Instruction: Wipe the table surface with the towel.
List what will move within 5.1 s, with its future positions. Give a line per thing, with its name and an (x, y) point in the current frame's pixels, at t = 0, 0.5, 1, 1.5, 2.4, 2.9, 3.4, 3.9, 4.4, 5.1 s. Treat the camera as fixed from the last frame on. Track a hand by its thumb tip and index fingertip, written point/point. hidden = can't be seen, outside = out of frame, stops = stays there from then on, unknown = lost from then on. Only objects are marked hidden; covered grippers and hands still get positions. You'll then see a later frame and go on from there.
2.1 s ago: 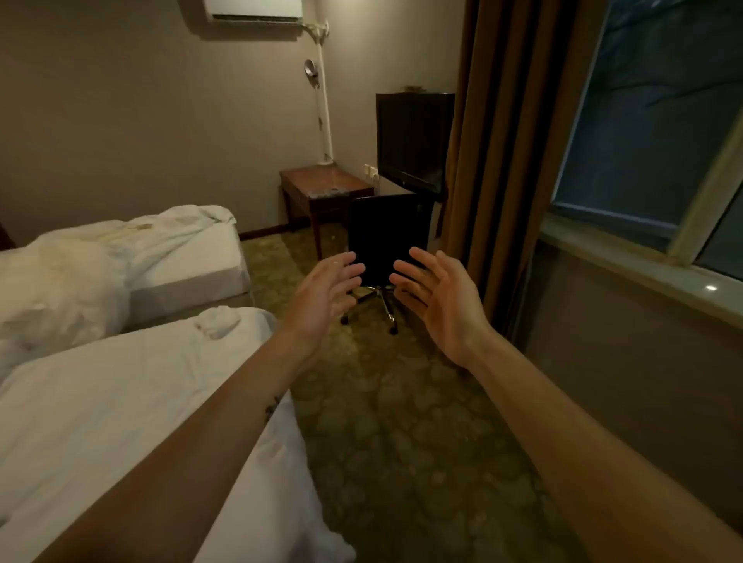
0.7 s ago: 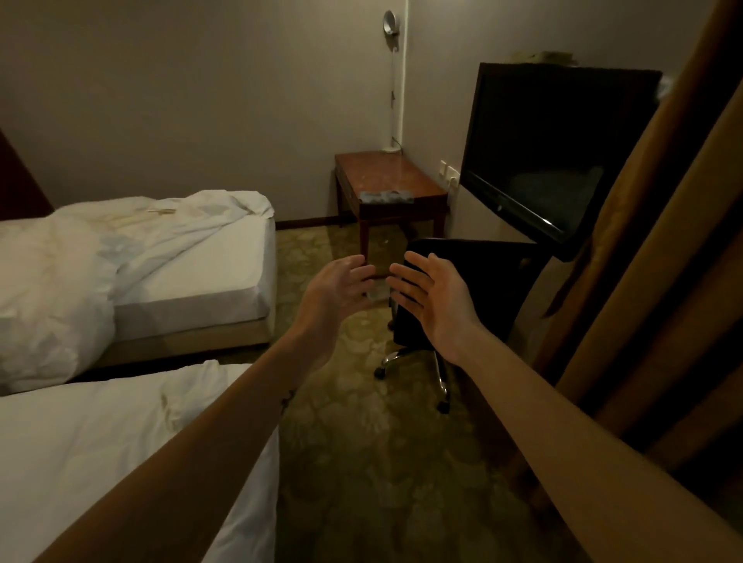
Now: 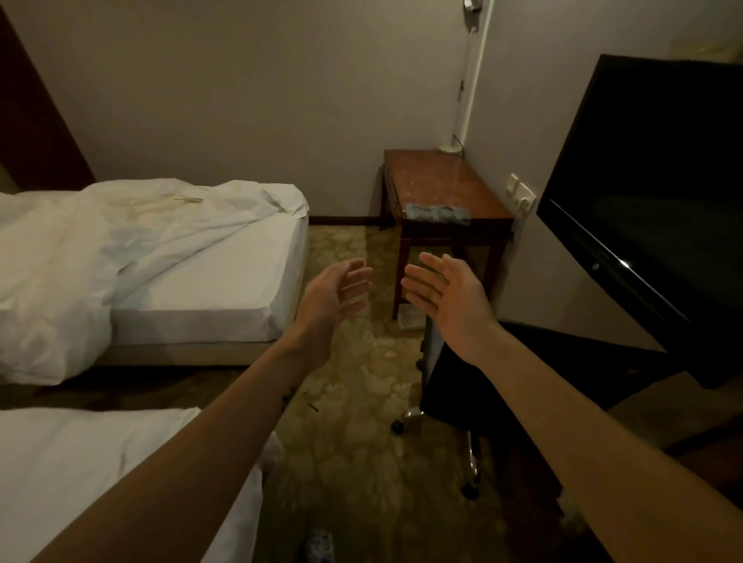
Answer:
gray striped towel: (437, 214) (437, 214) (437, 214) (437, 214) (437, 214) (432, 213) (431, 222) (431, 205) (432, 176) (422, 201)
left hand: (343, 263)/(367, 264) (316, 166)/(332, 171) (345, 148)/(355, 153) (393, 144)/(399, 147) (418, 167)/(422, 167) (427, 193)/(428, 195) (427, 202)/(424, 203) (429, 186)/(426, 183) (430, 151)/(428, 150) (418, 176)/(420, 174)
right hand: (442, 257)/(418, 257) (370, 173)/(358, 175) (392, 154)/(384, 156) (431, 153)/(424, 158) (437, 173)/(436, 173) (442, 195)/(442, 193) (440, 203)/(442, 201) (441, 183)/(443, 186) (438, 152)/(435, 163) (435, 182)/(434, 182)

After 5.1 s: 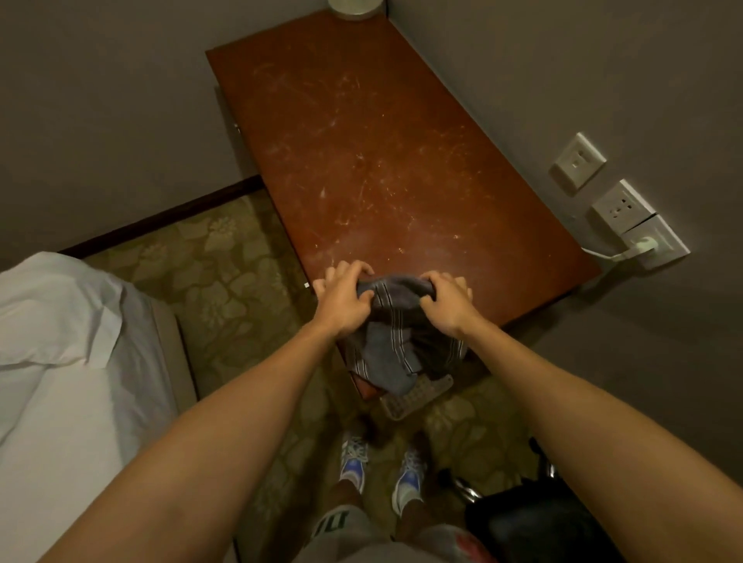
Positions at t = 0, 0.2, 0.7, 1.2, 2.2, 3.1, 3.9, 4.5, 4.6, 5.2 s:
gray striped towel: (397, 330) (400, 333) (404, 323) (404, 323) (382, 327) (381, 315) (381, 362) (377, 320) (379, 321) (369, 297)
left hand: (370, 290)/(372, 276) (368, 306)/(368, 291) (395, 358)/(390, 308) (402, 329)/(393, 299) (351, 352)/(324, 349) (343, 319)/(344, 320) (347, 322)/(348, 323) (364, 321)/(356, 307) (368, 324)/(359, 309) (355, 290)/(341, 271)
right hand: (425, 296)/(419, 285) (440, 291)/(451, 269) (408, 348)/(419, 298) (408, 335)/(423, 302) (388, 335)/(394, 308) (380, 328)/(375, 333) (368, 337)/(370, 331) (384, 316)/(387, 304) (382, 323)/(390, 306) (367, 293)/(375, 272)

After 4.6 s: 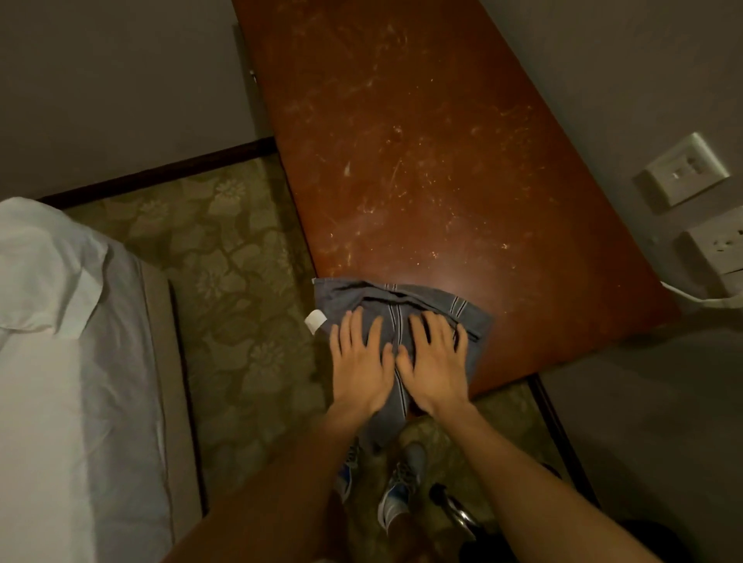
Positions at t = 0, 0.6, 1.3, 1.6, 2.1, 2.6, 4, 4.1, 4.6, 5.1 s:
gray striped towel: (397, 337) (387, 300) (357, 226) (349, 202) (334, 162) (319, 109) (286, 19) (284, 13) outside outside
left hand: (386, 345)/(377, 323) (374, 298)/(359, 271) (348, 221)/(332, 195) (339, 196)/(324, 172) (326, 156)/(311, 133) (311, 99)/(300, 79) (280, 8)/outside (277, 2)/outside outside outside
right hand: (404, 346)/(415, 324) (388, 304)/(400, 277) (362, 223)/(368, 198) (353, 197)/(358, 172) (338, 157)/(342, 134) (322, 101)/(329, 82) (287, 4)/outside outside outside outside

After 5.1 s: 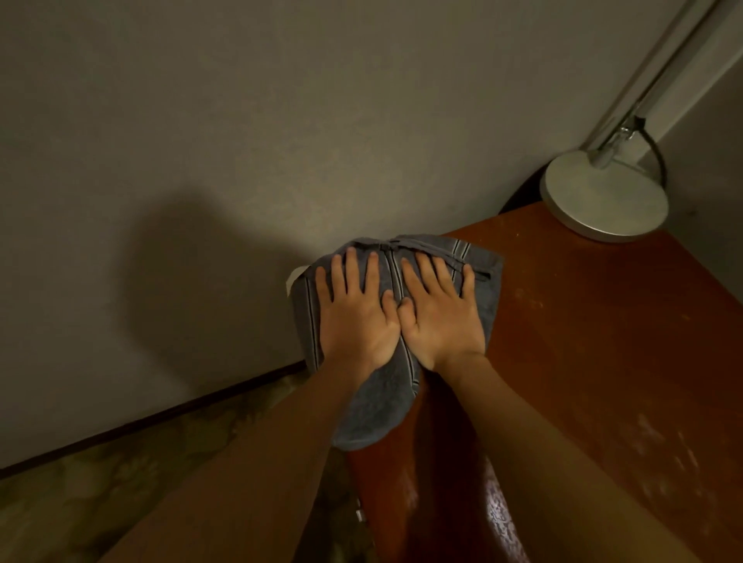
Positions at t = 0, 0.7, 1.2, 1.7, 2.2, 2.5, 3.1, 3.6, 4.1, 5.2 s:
gray striped towel: (396, 313) (414, 373) (483, 526) outside outside outside hidden hidden hidden outside
left hand: (385, 292)/(368, 253) (406, 367)/(399, 324) (476, 521)/(465, 454) outside outside outside unknown
right hand: (404, 295)/(406, 259) (422, 381)/(431, 336) (502, 556)/(507, 484) outside outside outside unknown

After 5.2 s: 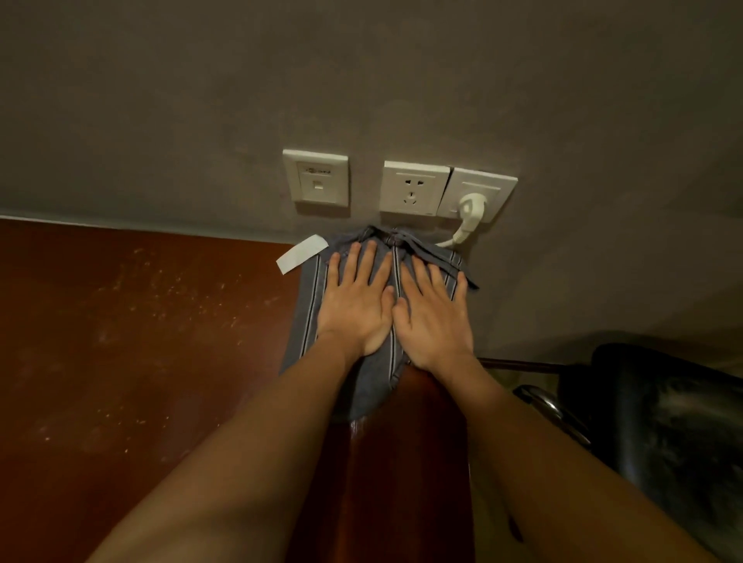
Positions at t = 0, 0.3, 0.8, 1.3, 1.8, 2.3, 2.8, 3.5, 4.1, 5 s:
gray striped towel: (385, 308) (378, 335) (345, 427) outside (242, 562) (225, 413) (226, 319) (227, 300) (198, 356) (94, 516)
left hand: (389, 284)/(384, 248) (379, 315)/(375, 276) (341, 422)/(340, 366) outside/(273, 496) (228, 553)/(224, 484) (216, 394)/(216, 348) (219, 301)/(220, 264) (217, 275)/(220, 242) (190, 347)/(195, 302) (75, 511)/(78, 449)
right hand: (401, 295)/(406, 259) (392, 326)/(399, 288) (356, 436)/(368, 381) outside/(312, 516) outside/(267, 492) (229, 407)/(248, 357) (231, 309)/(244, 272) (229, 283)/(244, 249) (197, 359)/(222, 314) (97, 526)/(131, 457)

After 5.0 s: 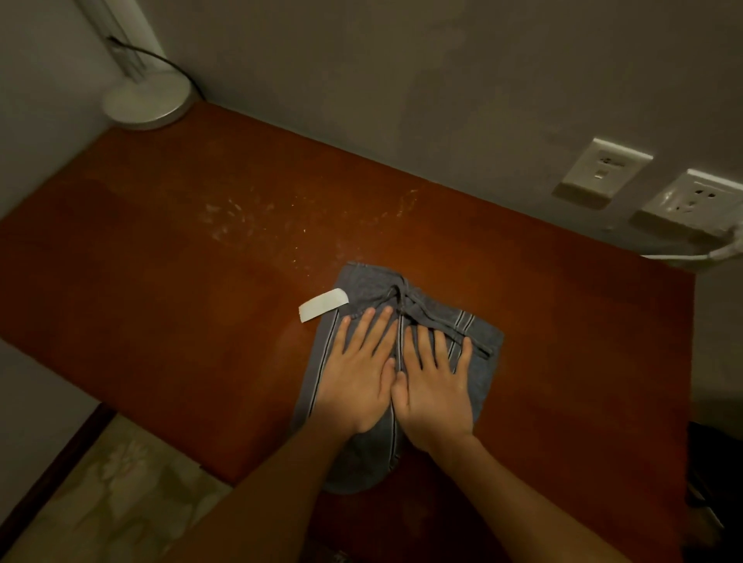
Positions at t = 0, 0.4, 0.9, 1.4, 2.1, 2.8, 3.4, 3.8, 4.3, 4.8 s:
gray striped towel: (395, 366) (375, 301) (371, 236) (371, 226) (374, 207) (368, 218) (311, 262) (309, 262) (289, 254) (268, 246)
left hand: (391, 356)/(390, 318) (372, 289)/(371, 257) (369, 225)/(370, 199) (370, 213)/(371, 187) (373, 189)/(374, 165) (368, 202)/(373, 176) (309, 252)/(322, 225) (305, 255)/(318, 230) (254, 337)/(265, 296) (241, 252)/(249, 253)
right hand: (399, 372)/(412, 338) (380, 299)/(389, 268) (379, 231)/(388, 204) (378, 219)/(388, 195) (381, 194)/(392, 172) (373, 210)/(390, 190) (313, 266)/(337, 245) (308, 265)/(334, 246) (274, 323)/(310, 269) (296, 284)/(294, 300)

